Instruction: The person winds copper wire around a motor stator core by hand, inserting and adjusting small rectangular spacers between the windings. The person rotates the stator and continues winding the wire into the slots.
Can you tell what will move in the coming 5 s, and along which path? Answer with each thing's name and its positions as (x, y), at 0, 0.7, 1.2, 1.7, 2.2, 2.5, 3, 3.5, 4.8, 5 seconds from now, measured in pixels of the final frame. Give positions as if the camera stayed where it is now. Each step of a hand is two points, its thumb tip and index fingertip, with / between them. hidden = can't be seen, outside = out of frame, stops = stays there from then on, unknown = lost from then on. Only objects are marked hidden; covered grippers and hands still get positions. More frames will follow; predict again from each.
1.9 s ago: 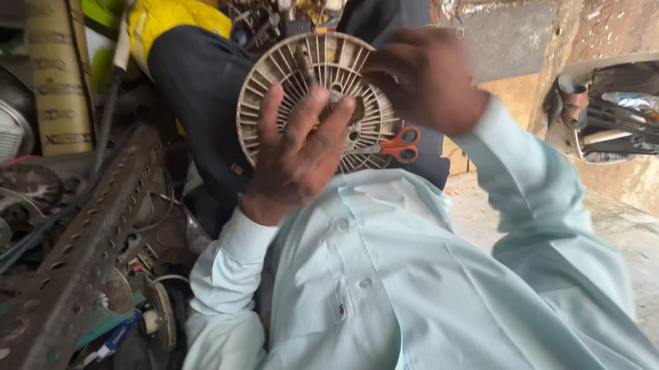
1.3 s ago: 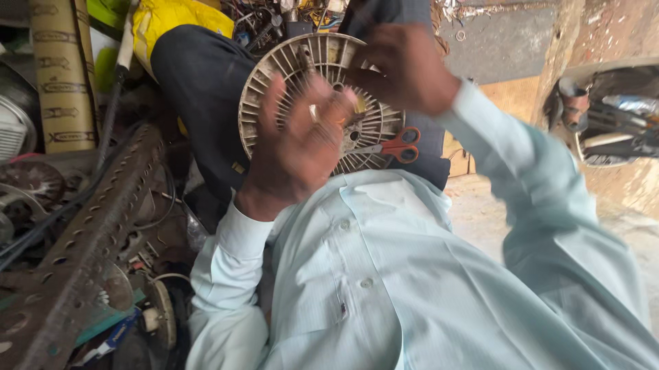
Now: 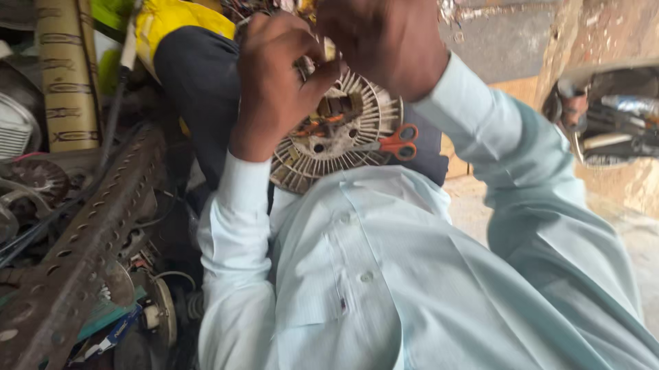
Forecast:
thin copper wire strand: hidden (337, 111) hidden hidden hidden hidden (338, 113) hidden (342, 149) (345, 68)
left hand: (332, 64)/(320, 58) (318, 70)/(314, 62) (323, 69)/(316, 63) (330, 66)/(320, 60) (327, 85)/(322, 80) (311, 113)/(311, 101) (322, 64)/(318, 58) (321, 71)/(314, 62) (313, 93)/(315, 73) (337, 122)/(337, 117)
right hand: (336, 53)/(331, 51) (357, 134)/(351, 129) (349, 115)/(347, 109) (342, 52)/(337, 35) (334, 23)/(336, 12) (379, 141)/(382, 132) (368, 150)/(374, 151) (343, 104)/(333, 82) (365, 150)/(359, 145) (343, 71)/(343, 63)

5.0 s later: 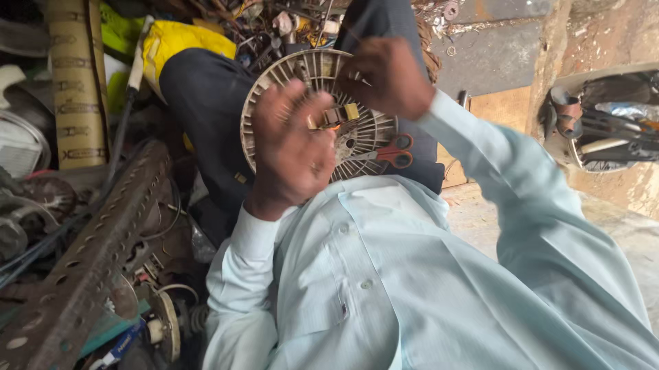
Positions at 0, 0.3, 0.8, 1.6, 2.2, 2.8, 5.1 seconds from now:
motor stator core with copper windings: (325, 117) (313, 115) (316, 117) (324, 114) (331, 110) (326, 112) (340, 113)
thin copper wire strand: (338, 82) hidden hidden (313, 47) (324, 50) (329, 57) (348, 74)
left hand: (331, 136)/(331, 132) (302, 82)/(302, 79) (327, 78)/(309, 77) (308, 116)/(302, 109) (318, 117)/(316, 112) (318, 113)/(314, 107) (339, 131)/(332, 132)
right hand: (336, 85)/(336, 77) (340, 144)/(338, 142) (320, 19)/(321, 14) (322, 44)/(322, 38) (323, 61)/(325, 52) (334, 61)/(334, 55) (348, 75)/(354, 68)

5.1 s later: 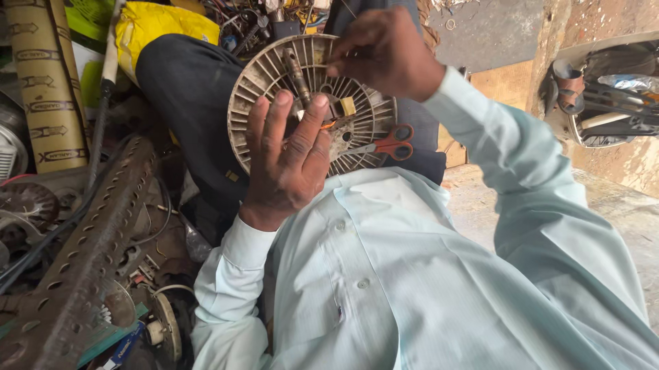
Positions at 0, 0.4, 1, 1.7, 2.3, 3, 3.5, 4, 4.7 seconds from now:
motor stator core with copper windings: (325, 113) (318, 120) (309, 115) (309, 115) (312, 121) (311, 115) (303, 117) (299, 123) (310, 116)
thin copper wire strand: (331, 70) hidden hidden hidden (320, 79) (314, 74) (310, 71) (312, 66) (315, 59)
left hand: (326, 132)/(319, 133) (303, 84)/(292, 81) (293, 73)/(283, 76) (294, 107)/(288, 107) (320, 137)/(315, 134) (303, 107)/(296, 102) (309, 136)/(305, 128) (313, 135)/(316, 129) (310, 129)/(299, 102)

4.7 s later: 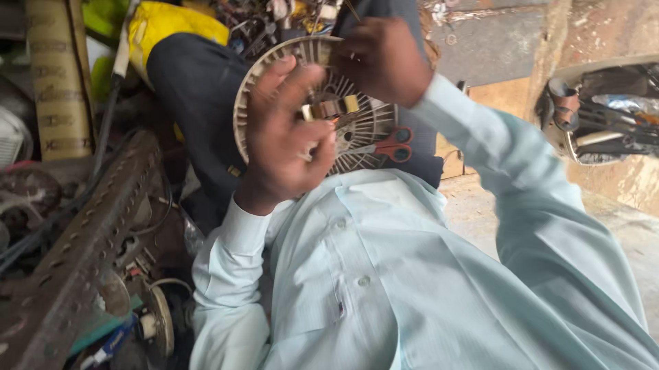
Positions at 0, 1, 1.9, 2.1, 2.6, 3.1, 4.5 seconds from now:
motor stator core with copper windings: (326, 111) (322, 111) (312, 120) (318, 118) (323, 116) (335, 115) (328, 113)
thin copper wire strand: (333, 59) hidden (314, 105) (325, 129) (332, 83) (406, 72) (404, 91)
left hand: (324, 124)/(318, 96) (319, 105)/(317, 99) (314, 67)/(309, 59) (307, 90)/(306, 84) (328, 133)/(323, 130) (347, 139)/(348, 130) (343, 134)/(349, 124)
right hand: (336, 63)/(339, 57) (378, 131)/(376, 122) (325, 144)/(324, 131) (347, 173)/(342, 163) (334, 75)/(338, 69) (407, 69)/(417, 63) (408, 76)/(413, 71)

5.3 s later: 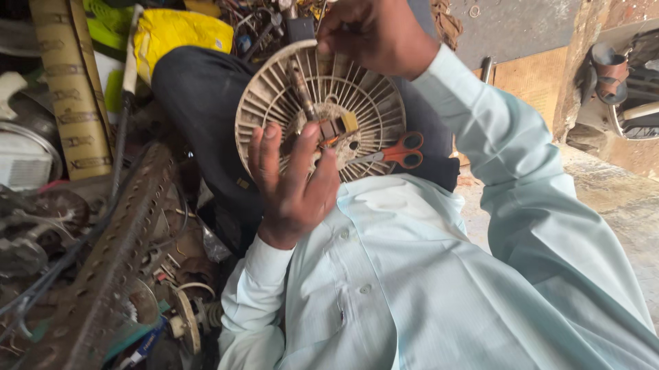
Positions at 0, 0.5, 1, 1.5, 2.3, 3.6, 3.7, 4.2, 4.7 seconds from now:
motor stator core with copper windings: (325, 131) (333, 126) (346, 102) (356, 110) (351, 121) (348, 123) (354, 121) (361, 119) (318, 128)
thin copper wire strand: (320, 49) hidden hidden hidden (350, 97) (358, 103) (350, 95) hidden hidden
left hand: (334, 150)/(330, 144) (350, 132)/(346, 112) (338, 120)/(333, 108) (344, 121)/(342, 111) (331, 126)/(327, 117) (351, 155)/(352, 137) (355, 158)/(354, 138) (366, 129)/(366, 116) (312, 110)/(316, 99)
right hand: (325, 45)/(322, 38) (356, 101)/(349, 68) (360, 121)/(355, 97) (365, 126)/(361, 105) (351, 104)/(345, 101) (363, 112)/(358, 105) (354, 106)/(350, 98) (346, 96)/(341, 88) (330, 132)/(335, 118)

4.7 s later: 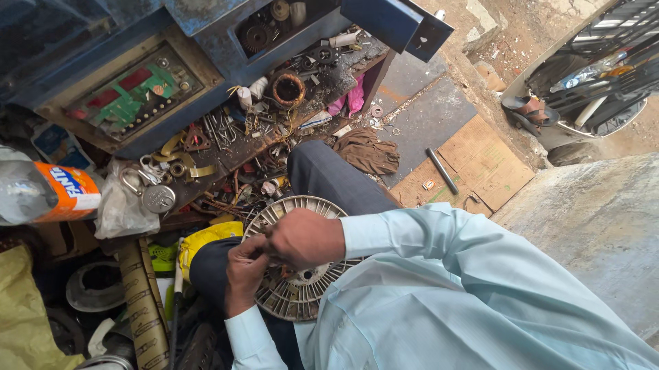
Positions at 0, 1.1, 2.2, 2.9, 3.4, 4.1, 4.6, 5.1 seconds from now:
motor stator core with copper windings: (283, 261) (286, 242) (288, 245) (271, 248) (275, 260) (268, 261) (266, 270) (271, 263)
thin copper wire strand: hidden (279, 224) hidden (285, 227) (307, 275) (284, 268) (266, 263) hidden
left hand: (273, 250)/(271, 242) (298, 263)/(280, 253) (270, 239)/(263, 238) (284, 259)/(279, 258) (261, 258)/(261, 253) (252, 265)/(250, 263) (256, 251)/(253, 247) (254, 240)/(243, 244)
right hand: (279, 264)/(278, 252) (283, 225)/(281, 220) (275, 217)/(272, 209) (288, 225)/(286, 219) (314, 266)/(309, 262) (322, 271)/(308, 277) (295, 273)/(298, 266) (250, 217)/(253, 213)

